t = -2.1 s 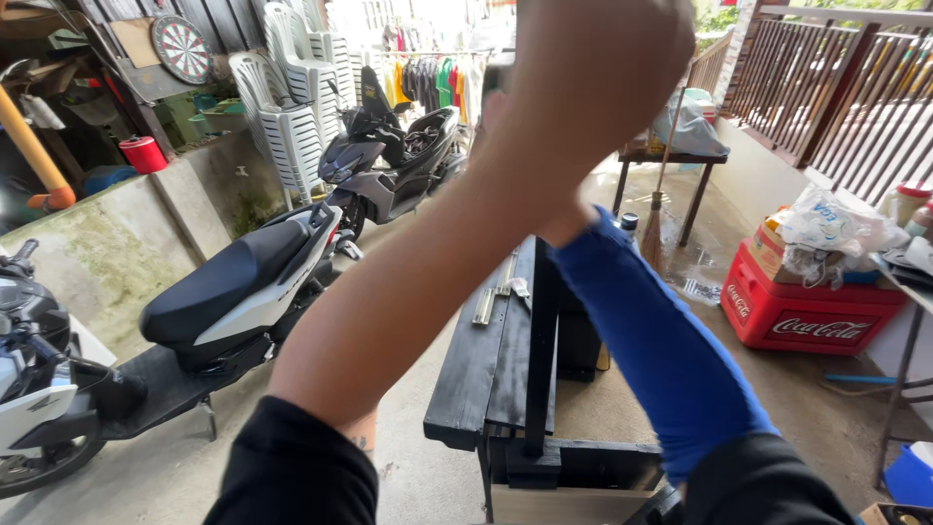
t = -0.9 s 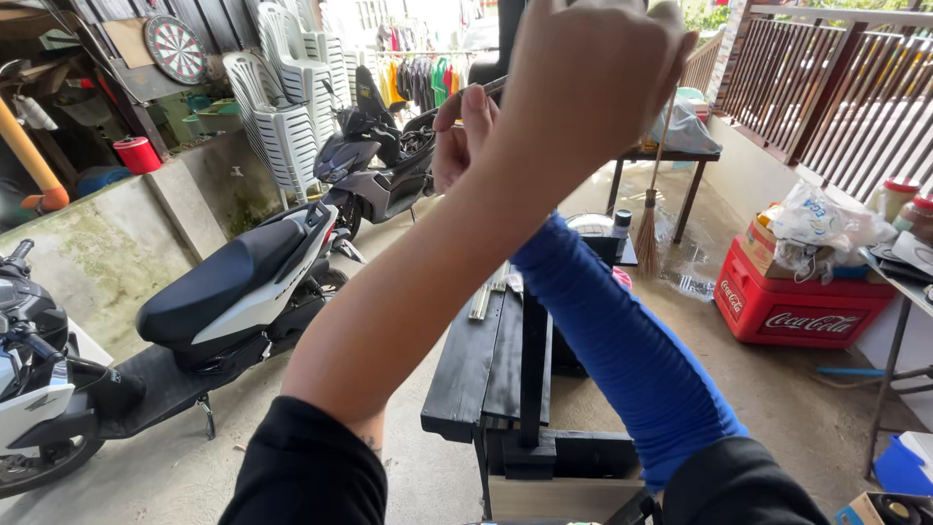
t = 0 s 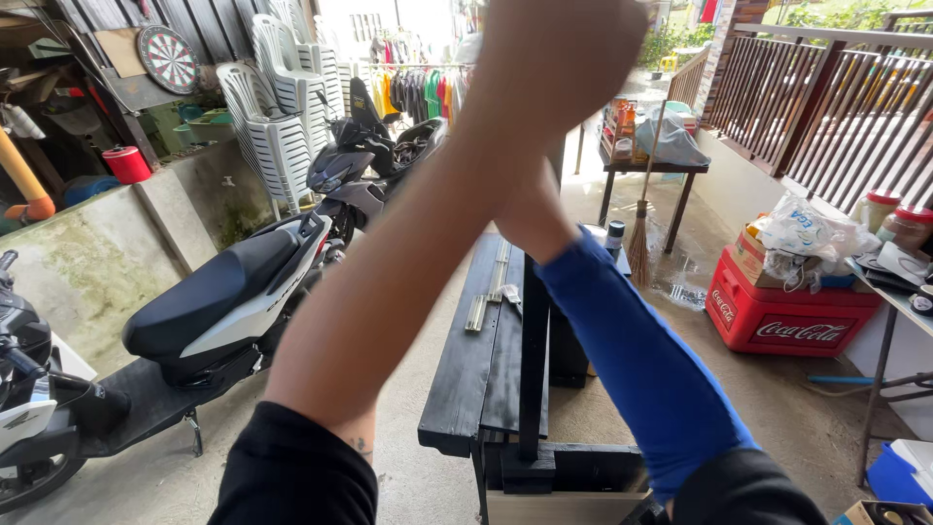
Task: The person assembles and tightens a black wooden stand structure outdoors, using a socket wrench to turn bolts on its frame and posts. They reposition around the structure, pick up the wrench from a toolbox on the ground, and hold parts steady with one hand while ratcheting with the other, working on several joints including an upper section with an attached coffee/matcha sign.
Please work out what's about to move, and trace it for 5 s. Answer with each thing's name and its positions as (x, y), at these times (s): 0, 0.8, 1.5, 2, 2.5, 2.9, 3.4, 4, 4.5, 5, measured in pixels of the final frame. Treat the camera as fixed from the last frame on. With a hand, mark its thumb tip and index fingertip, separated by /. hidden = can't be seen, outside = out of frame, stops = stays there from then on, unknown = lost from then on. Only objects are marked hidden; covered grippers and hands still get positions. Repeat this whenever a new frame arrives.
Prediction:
Y-shaped metal socket wrench: hidden (551, 80) (459, 94) (377, 106) (329, 81) (351, 123) (363, 86) (325, 122) (343, 96) (318, 128)
right hand: (497, 126)/(486, 175) (595, 131)/(585, 167) (517, 136)/(503, 147) (426, 49)/(406, 59) (422, 49)/(407, 65) (422, 50)/(413, 65) (422, 51)/(414, 65) (412, 49)/(400, 59) (408, 49)/(392, 58) (404, 53)/(384, 63)

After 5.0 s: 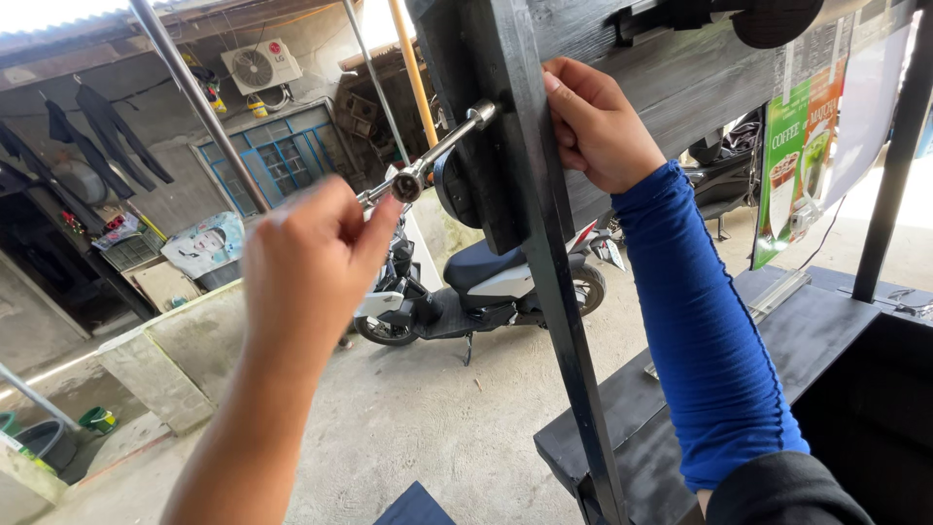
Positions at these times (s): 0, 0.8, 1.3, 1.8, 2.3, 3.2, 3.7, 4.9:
Y-shaped metal socket wrench: (418, 168) (418, 149) (426, 163) (422, 144) (410, 154) (415, 148) (425, 152) (358, 159)
left hand: (412, 228)/(371, 225) (386, 165)/(401, 148) (371, 197)/(358, 231) (446, 181)/(428, 194) (415, 185)/(386, 155) (432, 184)/(408, 178) (435, 153)/(423, 165) (386, 147)/(354, 172)
right hand: (548, 79)/(530, 91) (549, 81)/(538, 81) (548, 77)/(524, 85) (556, 72)/(550, 87) (549, 70)/(525, 75) (546, 73)/(514, 59) (572, 60)/(533, 86) (466, 217)/(522, 224)

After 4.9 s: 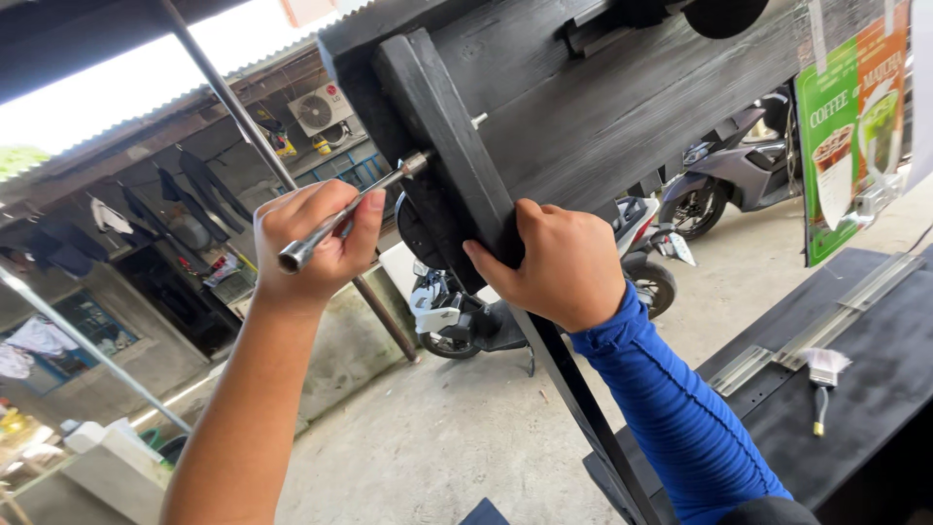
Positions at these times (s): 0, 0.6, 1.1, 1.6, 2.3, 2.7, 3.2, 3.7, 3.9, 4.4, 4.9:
Y-shaped metal socket wrench: (354, 204) (271, 221) (563, 493) outside hidden hidden hidden outside outside outside (840, 397)
left hand: (379, 189)/(353, 216) (334, 203)/(331, 232) (583, 502)/(586, 507) outside outside unknown
right hand: (468, 245)/(528, 245) (490, 257)/(552, 251) (606, 518)/(623, 496) outside unknown

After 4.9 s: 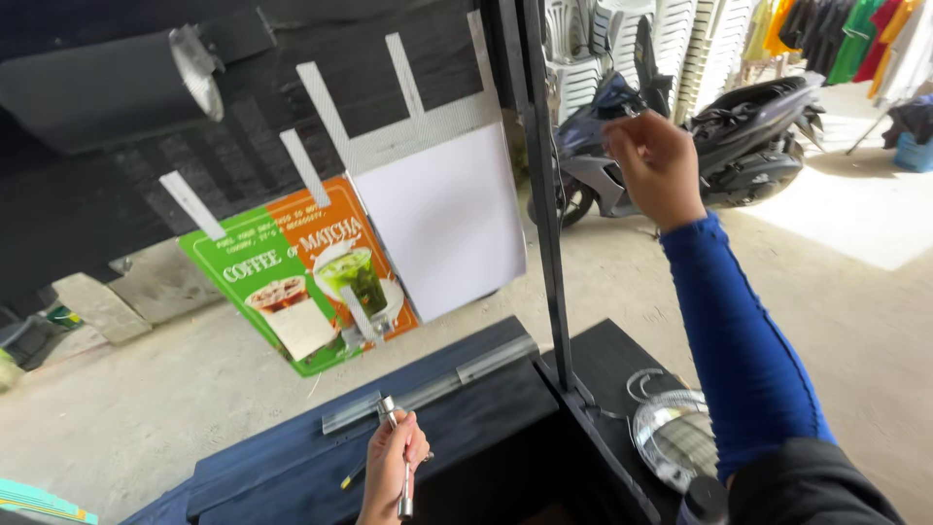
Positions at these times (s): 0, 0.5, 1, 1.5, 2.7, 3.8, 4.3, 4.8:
Y-shaped metal socket wrench: (399, 452) (410, 397) (424, 364) (511, 175) outside outside outside outside
black lamp power cord: (561, 219) (517, 120) (569, 220) (510, 172) stops
left hand: (412, 408)/(407, 432) (425, 362)/(421, 378) (427, 322)/(433, 354) (503, 149)/(513, 142) (511, 66)/(441, 2) (538, 66)/outside (544, 66)/outside (546, 61)/outside
right hand: (610, 128)/(606, 134) (512, 67)/(522, 78) (550, 181)/(557, 182) (558, 259)/(588, 160) outside outside unknown

